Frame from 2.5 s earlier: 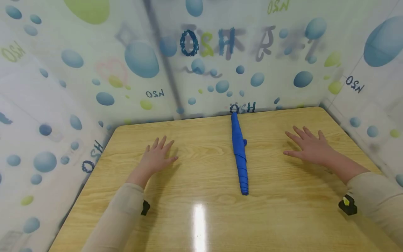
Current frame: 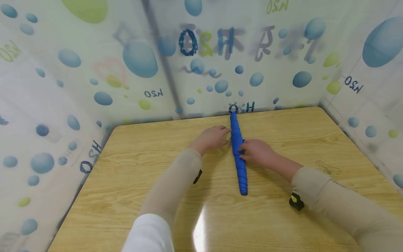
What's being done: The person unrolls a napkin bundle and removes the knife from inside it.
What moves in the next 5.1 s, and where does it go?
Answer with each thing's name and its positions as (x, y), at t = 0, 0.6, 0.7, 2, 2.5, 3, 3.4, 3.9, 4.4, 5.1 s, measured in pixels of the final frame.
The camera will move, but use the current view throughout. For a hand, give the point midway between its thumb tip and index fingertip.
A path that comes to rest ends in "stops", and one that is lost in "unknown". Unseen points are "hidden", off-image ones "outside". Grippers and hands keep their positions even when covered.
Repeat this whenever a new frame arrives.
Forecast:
blue cloth napkin: (239, 153) (239, 158) (239, 158) (242, 163) (243, 167) (244, 168) (243, 166) (246, 163) (247, 162) (243, 166)
left hand: (226, 136) (233, 135) (234, 135) (234, 140) (234, 141) (235, 140) (235, 140) (235, 141) (234, 141) (233, 146)
right hand: (237, 156) (242, 160) (243, 161) (243, 166) (233, 165) (236, 165) (239, 162) (246, 160) (258, 160) (254, 160)

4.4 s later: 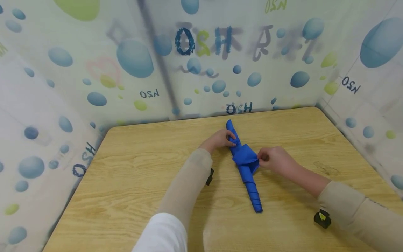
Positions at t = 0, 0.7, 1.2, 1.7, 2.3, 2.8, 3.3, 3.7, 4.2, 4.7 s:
blue cloth napkin: (246, 163) (241, 168) (239, 169) (242, 168) (245, 171) (245, 170) (242, 169) (236, 168) (235, 168) (233, 167)
left hand: (232, 142) (231, 147) (228, 145) (228, 148) (240, 169) (239, 175) (231, 177) (224, 175) (224, 178) (225, 182)
right hand: (256, 161) (252, 162) (240, 166) (252, 156) (246, 166) stops

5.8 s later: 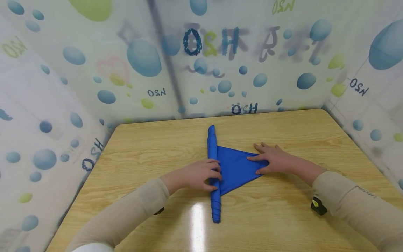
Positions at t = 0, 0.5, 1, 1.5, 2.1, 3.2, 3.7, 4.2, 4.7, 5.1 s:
blue cloth napkin: (231, 169) (228, 169) (225, 169) (228, 168) (233, 168) (233, 167) (228, 167) (227, 166) (223, 163) (222, 163)
left hand: (215, 185) (211, 186) (206, 183) (205, 180) (207, 173) (206, 175) (199, 171) (197, 170) (192, 168) (189, 167)

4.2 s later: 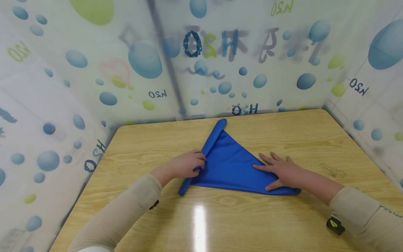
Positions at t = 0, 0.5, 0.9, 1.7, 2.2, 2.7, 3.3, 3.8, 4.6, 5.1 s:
blue cloth napkin: (227, 166) (224, 164) (222, 164) (218, 162) (216, 162) (214, 161) (213, 161) (213, 161) (214, 160) (219, 161)
left hand: (197, 171) (192, 169) (190, 167) (183, 167) (179, 166) (172, 166) (170, 167) (166, 166) (168, 170) (176, 173)

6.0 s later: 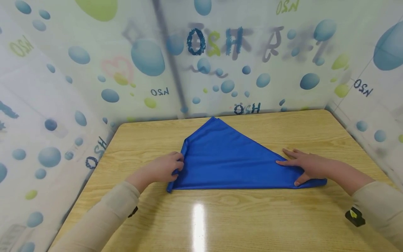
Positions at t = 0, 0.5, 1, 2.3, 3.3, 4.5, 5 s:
iridescent table knife: hidden hidden hidden (175, 146) (169, 153) (161, 155) (158, 160)
left hand: (175, 173) (174, 174) (170, 172) (162, 173) (158, 171) (152, 171) (147, 173)

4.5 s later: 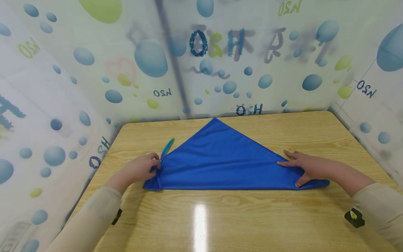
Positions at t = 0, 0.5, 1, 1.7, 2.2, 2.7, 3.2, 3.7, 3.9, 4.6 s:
iridescent table knife: (163, 155) (160, 160) (159, 163) (159, 163) (159, 163) (160, 162) (160, 162) (160, 163) (160, 160) (153, 149)

